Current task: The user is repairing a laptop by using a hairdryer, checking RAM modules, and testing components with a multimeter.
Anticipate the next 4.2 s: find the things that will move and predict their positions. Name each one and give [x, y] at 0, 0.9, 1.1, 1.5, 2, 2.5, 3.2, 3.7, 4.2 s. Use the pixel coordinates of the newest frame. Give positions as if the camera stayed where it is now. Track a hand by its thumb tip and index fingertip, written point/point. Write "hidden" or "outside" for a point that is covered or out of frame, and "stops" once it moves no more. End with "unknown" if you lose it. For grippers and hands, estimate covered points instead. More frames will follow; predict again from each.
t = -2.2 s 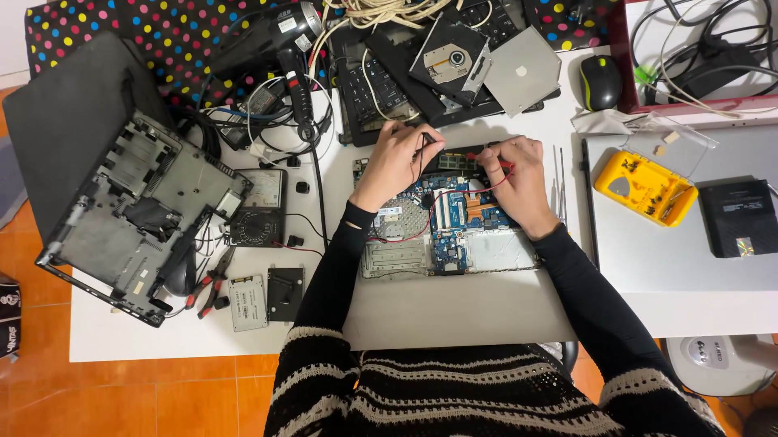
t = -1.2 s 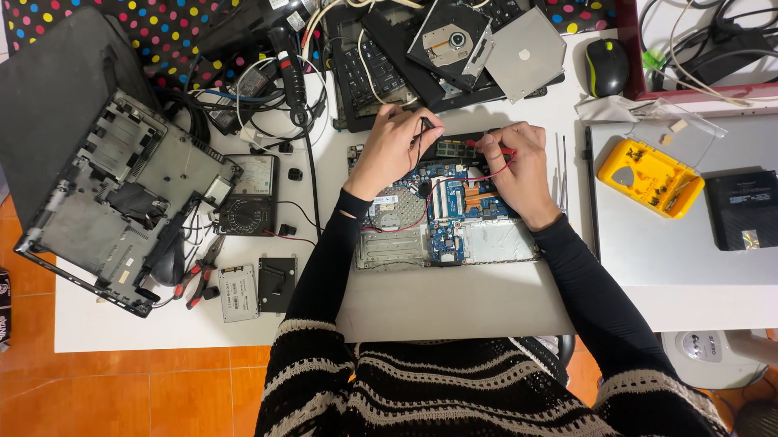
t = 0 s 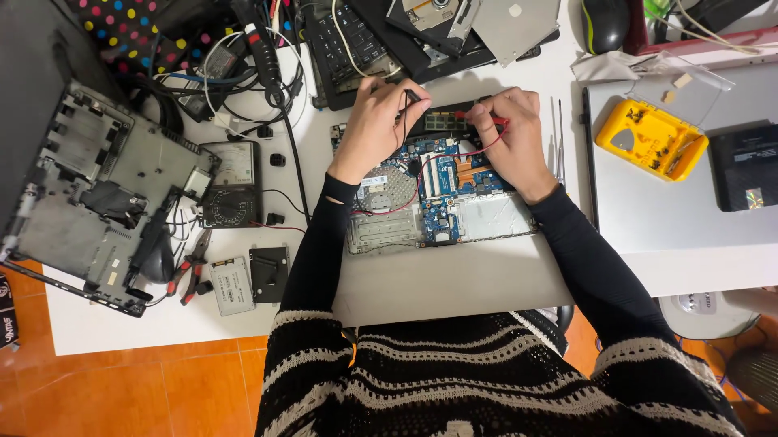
black multimeter probe: [413, 98] [411, 100] [412, 99] [410, 99] [410, 100] [409, 99] [407, 99] [405, 96] [437, 156]
red multimeter probe: [483, 118] [479, 119] [479, 120] [474, 120] [473, 121] [473, 121] [475, 121] [483, 116] [476, 161]
left hand: [429, 104]/[422, 100] [426, 105]/[420, 102] [427, 105]/[421, 103] [426, 105]/[420, 100] [424, 105]/[419, 101] [424, 105]/[418, 102] [424, 103]/[418, 101] [423, 104]/[417, 99] [431, 185]/[450, 164]
right hand: [473, 109]/[472, 119] [473, 110]/[470, 120] [471, 112]/[471, 120] [466, 113]/[465, 120] [466, 116]/[465, 122] [467, 112]/[466, 122] [469, 111]/[466, 122] [479, 105]/[477, 117] [461, 158]/[442, 136]

